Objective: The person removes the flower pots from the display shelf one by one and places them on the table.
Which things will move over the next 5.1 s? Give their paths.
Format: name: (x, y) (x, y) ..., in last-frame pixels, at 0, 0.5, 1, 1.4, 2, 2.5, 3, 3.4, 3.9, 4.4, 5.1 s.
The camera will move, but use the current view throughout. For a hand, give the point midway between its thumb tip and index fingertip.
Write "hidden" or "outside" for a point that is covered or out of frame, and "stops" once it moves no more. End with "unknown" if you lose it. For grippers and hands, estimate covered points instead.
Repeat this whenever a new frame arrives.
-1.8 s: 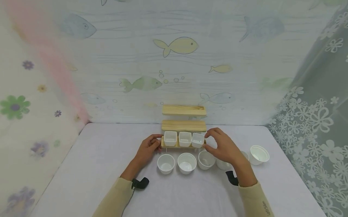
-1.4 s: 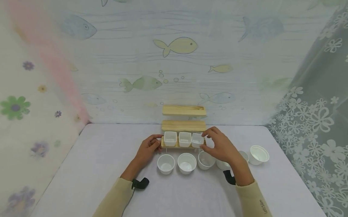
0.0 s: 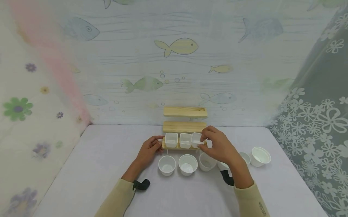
small white square pot: (197, 140) (194, 140) (187, 145) (182, 149) (177, 159) (172, 168) (170, 175) (167, 181) (169, 193) (176, 216) outside
left hand: (161, 140) (161, 140) (161, 140) (161, 140) (162, 142) (162, 142) (162, 142) (162, 142) (163, 147) (165, 158) (164, 158)
right hand: (199, 145) (196, 145) (188, 151) (184, 155) (180, 167) (175, 176) (173, 183) (170, 188) (173, 201) outside outside

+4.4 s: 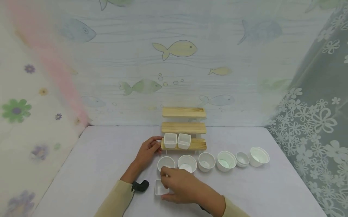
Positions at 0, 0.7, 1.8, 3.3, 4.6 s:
right hand: (164, 193) (162, 195) (166, 181) (178, 165) (185, 158)

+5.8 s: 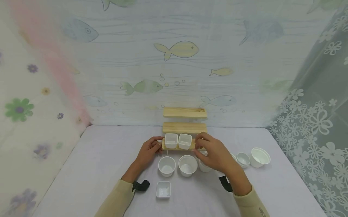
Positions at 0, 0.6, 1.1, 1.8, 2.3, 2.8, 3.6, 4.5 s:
small white square pot: (185, 142) (185, 142) (185, 141) (185, 142) (186, 142) (187, 143) (187, 140) (182, 148)
right hand: (193, 151) (190, 145) (190, 145) (188, 146) (188, 147) (189, 148) (189, 145) (184, 156)

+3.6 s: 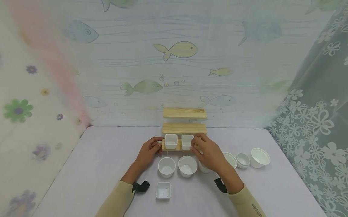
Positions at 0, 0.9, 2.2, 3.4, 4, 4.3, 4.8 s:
small white square pot: (188, 142) (183, 151) (181, 168) (182, 179) (187, 188) (188, 194) (189, 198)
right hand: (190, 147) (185, 158) (183, 175) (183, 185) (189, 196) (190, 202) (192, 204)

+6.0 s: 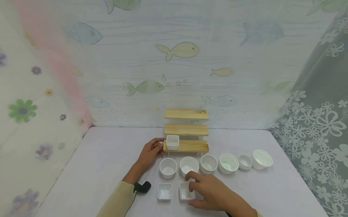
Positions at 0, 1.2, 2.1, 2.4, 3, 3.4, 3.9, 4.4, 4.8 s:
left hand: (162, 142) (162, 135) (162, 135) (162, 135) (162, 137) (162, 137) (162, 138) (162, 141) (162, 141)
right hand: (189, 198) (182, 177) (181, 171) (180, 169) (179, 163) (178, 160) (178, 158) (179, 158) (177, 152)

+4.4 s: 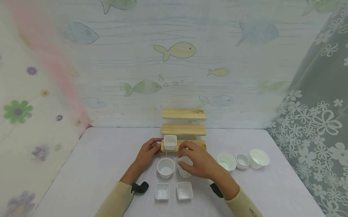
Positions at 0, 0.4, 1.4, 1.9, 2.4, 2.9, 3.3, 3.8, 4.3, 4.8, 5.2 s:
small white square pot: (170, 142) (170, 142) (170, 142) (171, 142) (172, 142) (173, 142) (176, 143) (179, 146) (182, 149) (187, 156) (191, 161)
right hand: (178, 160) (176, 154) (172, 146) (172, 146) (174, 148) (175, 147) (178, 148) (181, 152) (184, 157) (188, 165) (191, 169)

